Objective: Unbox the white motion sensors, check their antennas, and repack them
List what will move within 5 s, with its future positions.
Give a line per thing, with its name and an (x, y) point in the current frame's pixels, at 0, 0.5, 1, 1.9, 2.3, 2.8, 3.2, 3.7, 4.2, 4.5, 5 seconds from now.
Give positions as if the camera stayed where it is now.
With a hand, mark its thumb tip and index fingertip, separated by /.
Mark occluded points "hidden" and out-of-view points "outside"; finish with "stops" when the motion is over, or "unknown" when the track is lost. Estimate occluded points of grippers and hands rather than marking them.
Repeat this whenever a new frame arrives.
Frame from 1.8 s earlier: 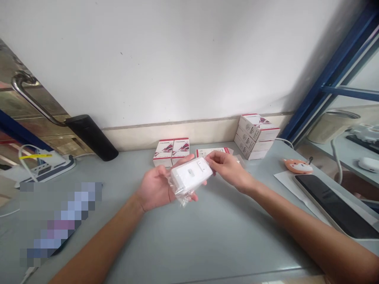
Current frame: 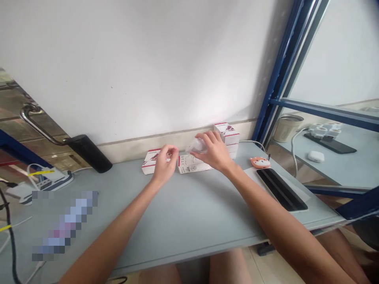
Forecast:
white motion sensor in clear bag: (200, 146) (215, 134) (198, 148) (186, 158) hidden hidden hidden hidden hidden hidden hidden
red and white sensor box: (193, 163) (193, 158) (177, 166) (181, 168) (182, 176) (182, 178) (182, 177) (182, 175) (181, 175) (179, 171) (180, 171)
left hand: (177, 151)/(177, 152) (202, 166)/(196, 151) (186, 168)/(176, 149) (190, 172)/(172, 154) (187, 177)/(177, 162) (178, 185)/(174, 169) (179, 186)/(177, 170) (178, 185)/(171, 167) (178, 183)/(173, 169) (176, 180)/(170, 166) (177, 182)/(170, 162)
right hand: (193, 153)/(194, 139) (207, 139)/(213, 127) (192, 147)/(205, 139) (183, 164)/(189, 146) (182, 163)/(187, 162) (181, 170)/(179, 164) (188, 165)/(184, 162) (186, 170)/(179, 167) (183, 170)/(179, 166) (180, 176)/(182, 154) (191, 154)/(184, 159)

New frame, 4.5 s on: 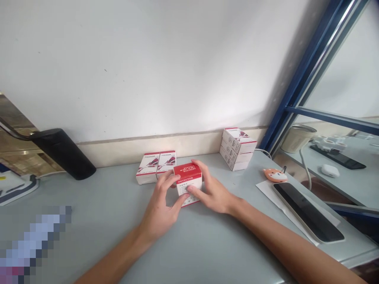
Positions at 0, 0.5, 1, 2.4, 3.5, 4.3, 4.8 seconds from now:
red and white sensor box: (189, 183) (189, 182) (188, 182) (140, 158) (146, 157) stops
red and white sensor box: (239, 138) (239, 138) (239, 138) (239, 138) (237, 137) (179, 178) (183, 188)
left hand: (184, 194)/(178, 177) (184, 196)/(176, 171) (184, 196)/(171, 168) unknown
right hand: (190, 190)/(191, 161) (204, 162)/(192, 166) (197, 174)/(186, 172) (137, 174)/(128, 168) (234, 144)/(243, 134) (192, 192)/(192, 168) (187, 211)/(187, 173)

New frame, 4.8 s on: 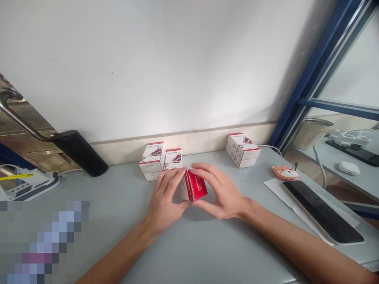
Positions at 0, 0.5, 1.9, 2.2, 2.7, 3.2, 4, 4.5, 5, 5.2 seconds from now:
red and white sensor box: (188, 185) (185, 184) (181, 181) (181, 182) (181, 182) (186, 187) (180, 176) (182, 181) stops
small white mounting bracket: hidden hidden (189, 174) (189, 175) (190, 175) (197, 179) (219, 162) hidden hidden hidden
left hand: (188, 191)/(187, 169) (194, 194)/(193, 181) (185, 187)/(185, 166) (185, 187)/(186, 167) (186, 188)/(187, 167) (185, 191)/(193, 174) (184, 184)/(179, 163) (184, 186)/(188, 169) stops
right hand: (193, 207)/(192, 171) (207, 197)/(201, 171) (205, 185)/(198, 183) (201, 181)/(196, 181) (201, 180)/(199, 179) (200, 184)/(195, 175) (216, 161)/(216, 158) (203, 176)/(199, 174) (199, 185)/(191, 190) (198, 189)/(191, 189)

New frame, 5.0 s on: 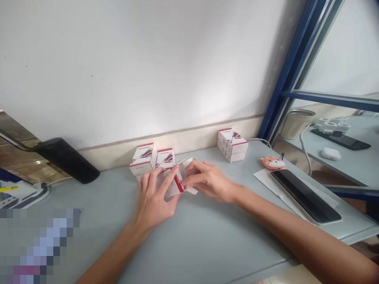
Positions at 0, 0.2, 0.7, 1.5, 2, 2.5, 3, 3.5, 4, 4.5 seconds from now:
red and white sensor box: (172, 181) (171, 181) (169, 175) (172, 181) (174, 175) (170, 169) (204, 153) (196, 155) stops
white motion sensor with antenna: hidden hidden hidden hidden hidden (223, 142) (240, 141) (200, 178) (199, 187) (183, 187)
clear plastic bag: hidden hidden hidden hidden hidden (225, 139) (243, 139) (199, 167) (205, 155) (189, 143)
left hand: (175, 187)/(178, 167) (174, 186)/(176, 166) (173, 183)/(170, 162) (174, 186)/(178, 168) (180, 184)/(177, 165) (174, 178)/(168, 159) (206, 154)/(209, 143) (195, 178)/(203, 179) (191, 183)/(199, 182) (177, 178)/(191, 175)
right hand: (188, 184)/(182, 189) (187, 187)/(181, 188) (205, 161)/(207, 162) (191, 177)/(189, 176) (194, 172)/(193, 174) (246, 127)/(238, 130) (272, 127)/(264, 127) (213, 147)/(209, 152) (214, 132)/(210, 133) (208, 147)/(202, 139)

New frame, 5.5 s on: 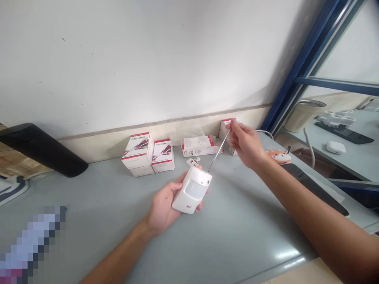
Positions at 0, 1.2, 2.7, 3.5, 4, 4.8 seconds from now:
white motion sensor with antenna: (192, 190) (193, 198) (185, 197) (166, 175) (172, 176) (170, 180)
clear plastic bag: (189, 132) (189, 132) (189, 132) (194, 133) (195, 144) (196, 141)
left hand: (185, 183)/(201, 170) (184, 189)/(206, 179) (178, 184)/(198, 182) (157, 173)/(171, 161) (164, 175)/(178, 164) (161, 174)/(178, 156)
right hand: (234, 117)/(227, 132) (261, 106)/(258, 110) (203, 162)/(190, 169) (209, 137)/(205, 139) (214, 138)/(213, 140) (216, 132)/(217, 136)

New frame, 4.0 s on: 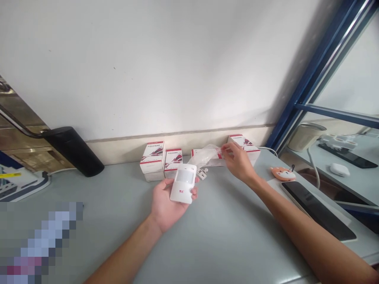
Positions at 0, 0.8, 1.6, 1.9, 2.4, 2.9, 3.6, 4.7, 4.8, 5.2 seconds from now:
white motion sensor with antenna: (184, 183) (183, 185) (183, 181) (184, 184) (188, 182) (195, 178) (197, 184) stops
clear plastic bag: (205, 155) (207, 152) (202, 152) (202, 153) (194, 156) (197, 161) (192, 160) (201, 177) stops
left hand: (177, 181)/(189, 172) (176, 179)/(191, 164) (176, 177)/(184, 163) (177, 178)/(184, 163) (182, 176)/(186, 168) (188, 176)/(188, 172) (193, 176)/(191, 175) (202, 199)/(199, 177) (202, 193)/(198, 176) (202, 192)/(197, 179)
right hand: (223, 150)/(221, 152) (225, 146)/(226, 149) (223, 153)/(222, 153) (222, 152)/(221, 152) (205, 162)/(199, 165) (203, 172)/(201, 172) (204, 180)/(202, 171) (206, 197)/(203, 189) (205, 200)/(200, 190) (202, 202)/(198, 194)

